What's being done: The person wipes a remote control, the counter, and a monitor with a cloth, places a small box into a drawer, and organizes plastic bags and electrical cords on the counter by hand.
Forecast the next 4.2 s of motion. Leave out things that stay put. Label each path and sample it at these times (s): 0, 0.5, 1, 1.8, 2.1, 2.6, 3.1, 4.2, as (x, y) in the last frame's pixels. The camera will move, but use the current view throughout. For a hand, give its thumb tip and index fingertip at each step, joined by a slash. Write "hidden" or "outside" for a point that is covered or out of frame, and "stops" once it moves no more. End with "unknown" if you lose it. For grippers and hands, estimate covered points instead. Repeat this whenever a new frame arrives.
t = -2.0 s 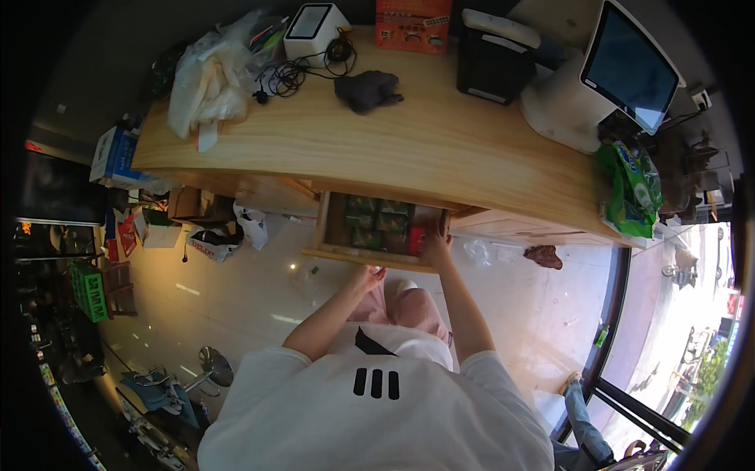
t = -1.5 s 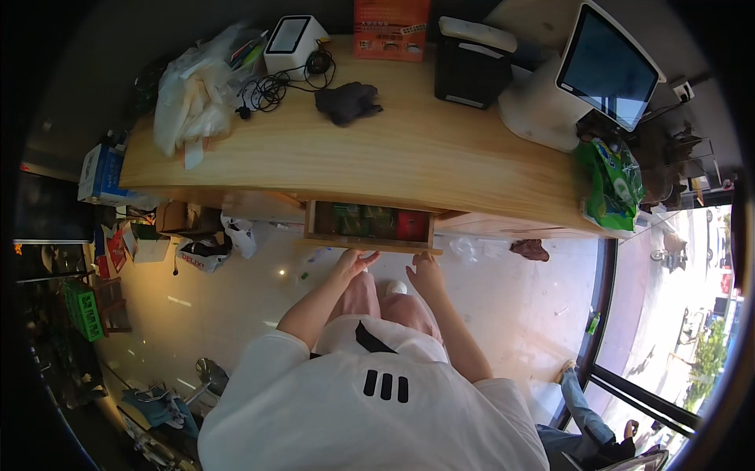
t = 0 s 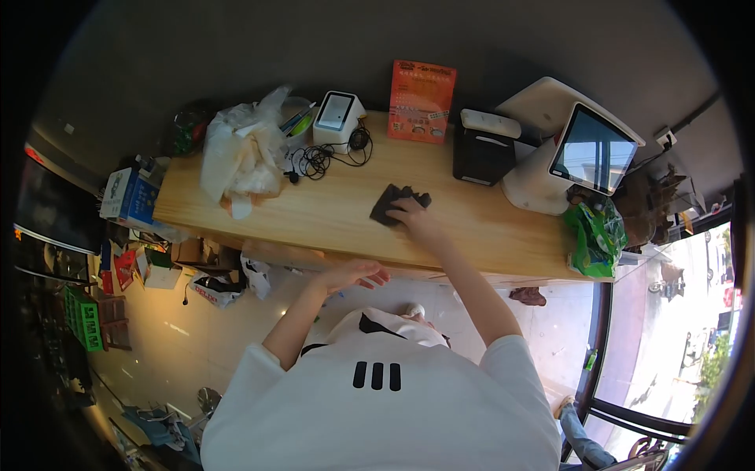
dark gray cloth: (399, 205) (370, 209) (452, 196) (520, 244) (504, 158) (501, 181) (514, 224) (612, 208)
left hand: (378, 269)/(387, 277) (378, 269)/(386, 281) (409, 275)/(413, 286) (447, 282)/(449, 293) (431, 286)/(436, 297) (431, 286)/(436, 295) (466, 287)/(466, 300) (567, 234)/(569, 214)
right hand: (402, 223)/(389, 213) (376, 230)/(363, 220) (460, 212)/(452, 203) (532, 254)/(528, 239) (507, 168)/(508, 155) (505, 195)/(501, 185) (525, 242)/(520, 227) (608, 206)/(628, 204)

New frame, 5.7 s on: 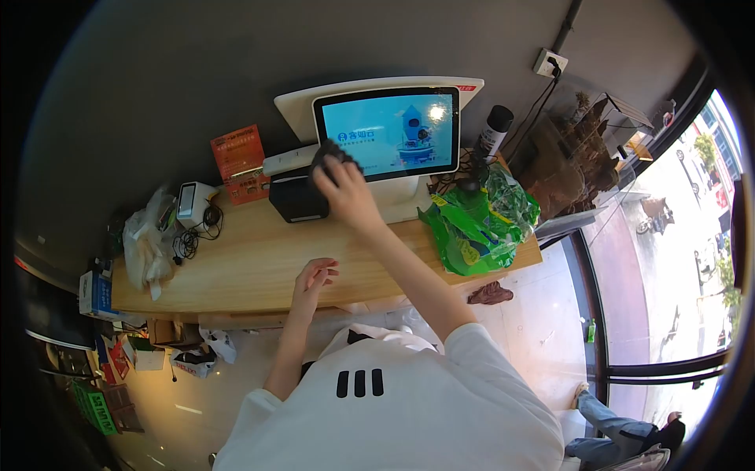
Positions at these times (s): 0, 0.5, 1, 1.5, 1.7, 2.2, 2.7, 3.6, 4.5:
dark gray cloth: (335, 165) (326, 226) (322, 237) (322, 237) (322, 237) (322, 237) (322, 237) (322, 237) (258, 263)
white remote control: hidden hidden hidden (496, 270) (496, 270) (479, 264) (394, 280) (261, 273) (262, 267)
green plastic candy bag: (479, 220) (479, 220) (479, 220) (490, 224) (493, 214) (486, 208) (489, 225) (461, 224) (461, 224)
left hand: (325, 268)/(333, 262) (327, 253)/(325, 242) (437, 254)/(462, 221) (447, 231)/(462, 223) (450, 225)/(466, 214) (456, 275)/(457, 245) (370, 294)/(360, 269) (261, 286)/(253, 264) (265, 285)/(257, 267)
right hand: (332, 189)/(319, 171) (352, 253)/(340, 222) (476, 271)/(489, 229) (491, 285)/(504, 234) (506, 248)/(502, 224) (517, 227)/(514, 211) (442, 272)/(439, 233) (293, 251)/(295, 273) (265, 280)/(250, 269)

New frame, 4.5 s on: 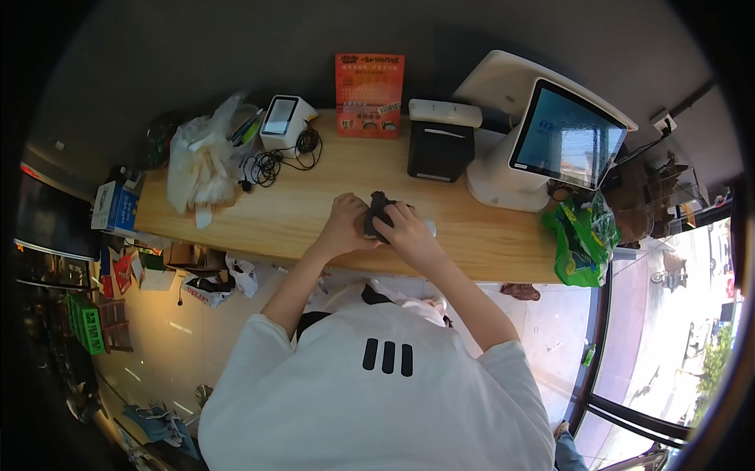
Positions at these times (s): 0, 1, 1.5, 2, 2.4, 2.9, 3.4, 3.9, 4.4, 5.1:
dark gray cloth: (381, 217) (447, 210) (436, 212) (428, 210) (433, 209) (467, 204) (440, 213) (445, 217) (447, 218) (448, 212)
white remote control: (399, 226) (398, 215) (402, 212) (402, 209) (403, 207) (393, 201) (394, 193) (441, 122) (450, 128) (448, 124)
left hand: (378, 243)/(371, 219) (380, 225)/(366, 211) (385, 215)/(368, 217) (385, 211)/(384, 212) (386, 210)/(384, 210) (359, 191)/(370, 202) (365, 188)/(376, 198) (407, 129)/(408, 102) (427, 128)/(430, 108) (420, 125)/(410, 92)
right hand: (388, 239)/(376, 223) (448, 229)/(445, 206) (431, 227)/(431, 206) (418, 224)/(417, 205) (419, 223)/(418, 205) (464, 215)/(465, 196) (437, 224)/(438, 207) (442, 230)/(443, 214) (439, 231)/(442, 215) (458, 147)/(485, 128)

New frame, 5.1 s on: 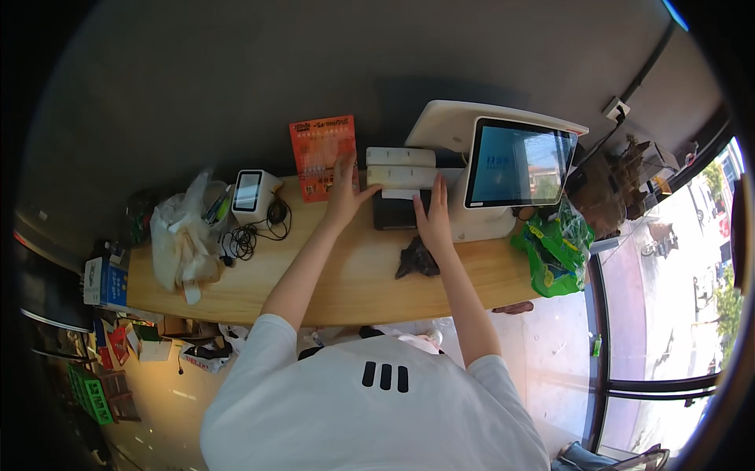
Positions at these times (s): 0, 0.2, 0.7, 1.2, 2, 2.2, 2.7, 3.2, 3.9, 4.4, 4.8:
green plastic candy bag: (554, 247) (554, 247) (554, 247) (554, 247) (561, 248) (555, 247) (517, 254) (509, 260) (510, 259) (506, 260) (537, 278)
left hand: (377, 182)/(362, 152) (383, 185)/(366, 151) (383, 187)/(364, 156) (432, 285)/(434, 274) (547, 297)/(550, 287) (548, 292)/(549, 290) (483, 302)/(484, 296) (501, 297)/(491, 292) (479, 289)/(469, 288) (459, 285)/(453, 284) (532, 303)/(537, 300)
right hand: (415, 197)/(438, 172) (419, 188)/(440, 164) (413, 200)/(441, 173) (437, 285)/(439, 266) (571, 300)/(577, 289) (570, 288)/(587, 269) (520, 300)/(533, 276) (541, 297)/(554, 280) (545, 307)/(546, 303) (565, 300)/(566, 299) (559, 313)/(574, 296)

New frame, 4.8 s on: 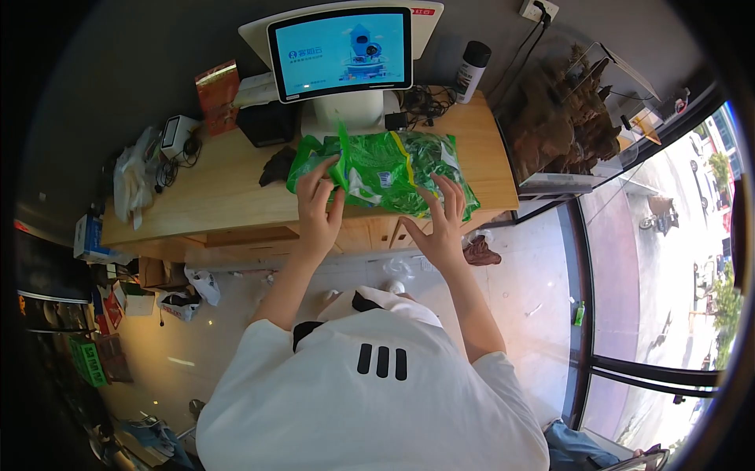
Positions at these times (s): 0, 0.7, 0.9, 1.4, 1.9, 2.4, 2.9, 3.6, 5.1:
green plastic candy bag: (383, 173) (359, 180) (363, 182) (354, 164) (356, 174) (384, 172) (317, 158) (150, 173) (143, 189)
small green wrapped candy: hidden hidden hidden hidden hidden hidden hidden (304, 161) (106, 211)
left hand: (342, 189)/(339, 182) (300, 191)/(288, 183) (333, 206)/(337, 205) (316, 182)/(325, 177) (293, 173)/(307, 172) (329, 185)/(337, 154) (281, 191)/(289, 164) (133, 199)/(129, 187) (136, 212)/(133, 206)
right hand: (408, 216)/(421, 190) (394, 171)/(399, 170) (403, 167)/(407, 166) (405, 151)/(406, 138) (298, 206)/(316, 166) (375, 224)/(389, 172) (358, 192)/(353, 176) (144, 180)/(140, 174) (156, 205)/(155, 194)

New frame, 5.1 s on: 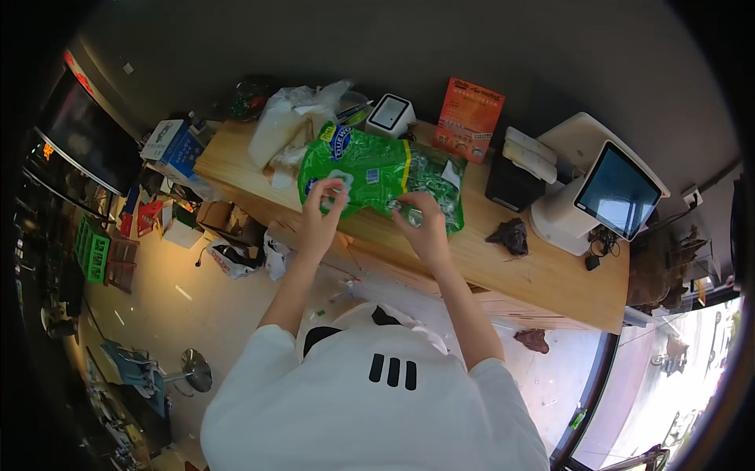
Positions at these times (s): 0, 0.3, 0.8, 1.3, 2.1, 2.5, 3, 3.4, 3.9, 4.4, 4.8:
green plastic candy bag: (381, 177) (365, 176) (363, 175) (363, 169) (358, 167) (367, 179) (386, 179) (372, 169) (352, 172) (240, 181) (176, 158)
small green wrapped candy: (394, 206) (297, 173) (260, 162) hidden hidden hidden hidden hidden hidden hidden hidden
left hand: (347, 195)/(340, 182) (327, 184)/(327, 176) (284, 169)/(281, 166) (337, 169)/(335, 161) (308, 149)/(319, 155) (315, 185)/(309, 156) (354, 209)/(355, 192) (378, 236)/(368, 193) (344, 216)/(344, 203) (238, 218)/(232, 204) (173, 185)/(169, 176)
right hand: (398, 211)/(404, 198) (328, 193)/(332, 178) (306, 182)/(312, 173) (353, 163)/(361, 169) (325, 199)/(339, 153) (342, 225)/(350, 176) (415, 202)/(413, 190) (370, 188)/(373, 174) (346, 209)/(339, 185) (257, 224)/(257, 187) (213, 186)/(215, 166)

